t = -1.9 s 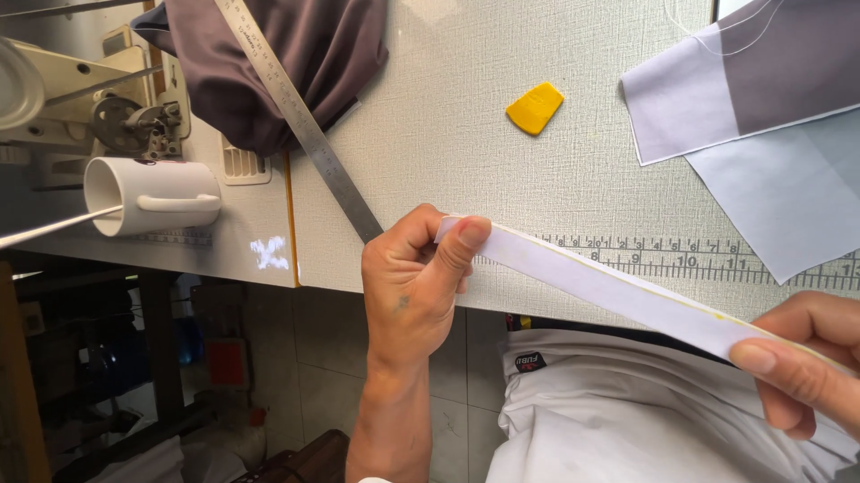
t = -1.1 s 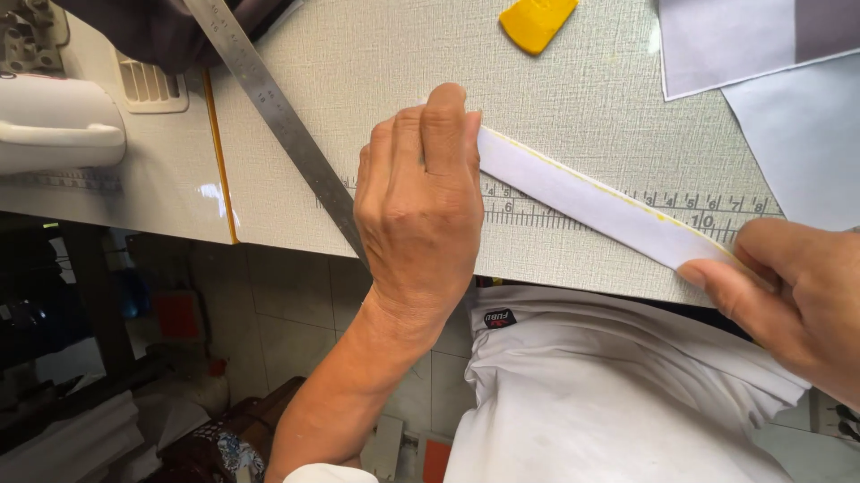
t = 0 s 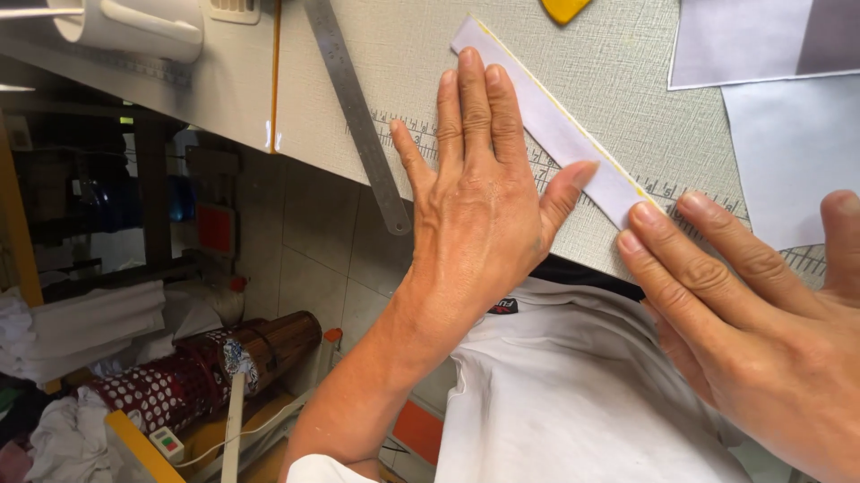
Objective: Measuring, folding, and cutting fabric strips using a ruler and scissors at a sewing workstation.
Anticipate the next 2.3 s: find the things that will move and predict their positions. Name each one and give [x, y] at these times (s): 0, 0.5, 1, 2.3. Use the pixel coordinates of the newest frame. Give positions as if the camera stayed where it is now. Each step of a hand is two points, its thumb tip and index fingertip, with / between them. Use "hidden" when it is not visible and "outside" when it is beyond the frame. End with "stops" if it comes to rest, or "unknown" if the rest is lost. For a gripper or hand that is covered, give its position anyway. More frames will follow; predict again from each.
white fabric strip: [575, 152] [595, 167] [607, 177] [545, 292]
left hand: [596, 167]/[496, 70] [619, 192]/[498, 67] [656, 209]/[494, 62] [521, 343]/[542, 268]
right hand: [661, 298]/[628, 234] [662, 327]/[653, 265] [622, 329]/[655, 270] [606, 221]/[628, 192]

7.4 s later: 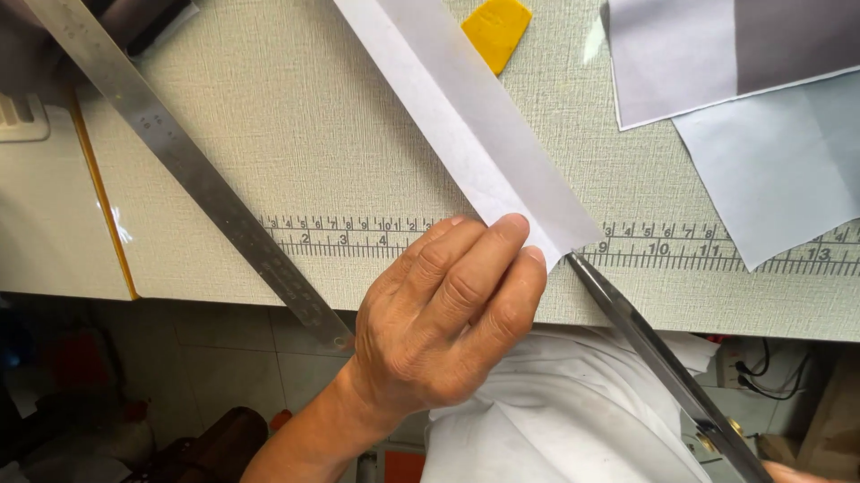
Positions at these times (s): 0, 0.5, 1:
white fabric strip: [464, 118] [470, 138] [470, 137]
left hand: [520, 257]/[531, 257] [514, 269]/[529, 266] [512, 274]/[530, 272]

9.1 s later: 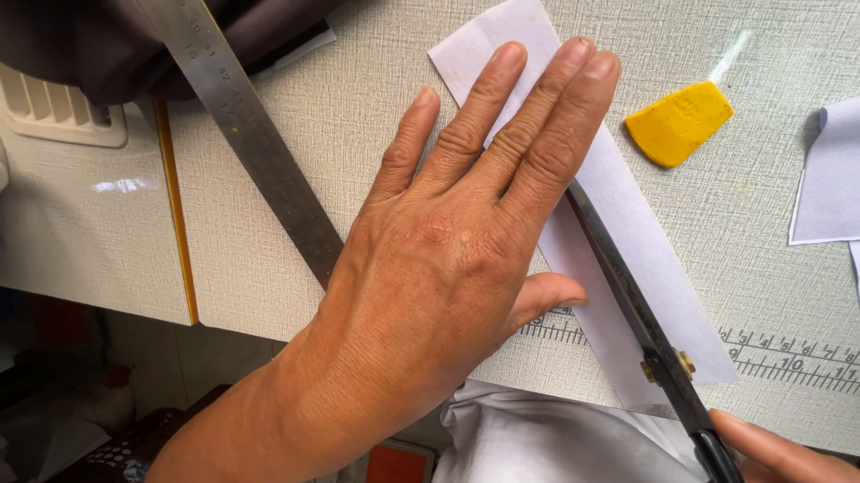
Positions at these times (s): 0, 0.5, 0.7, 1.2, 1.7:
white fabric strip: [598, 201] [608, 215] [608, 219] [601, 228] [601, 230]
left hand: [561, 313]/[601, 80] [568, 241]/[542, 9] [566, 246]/[547, 20] [577, 261]/[551, 166] [566, 264]/[556, 192]

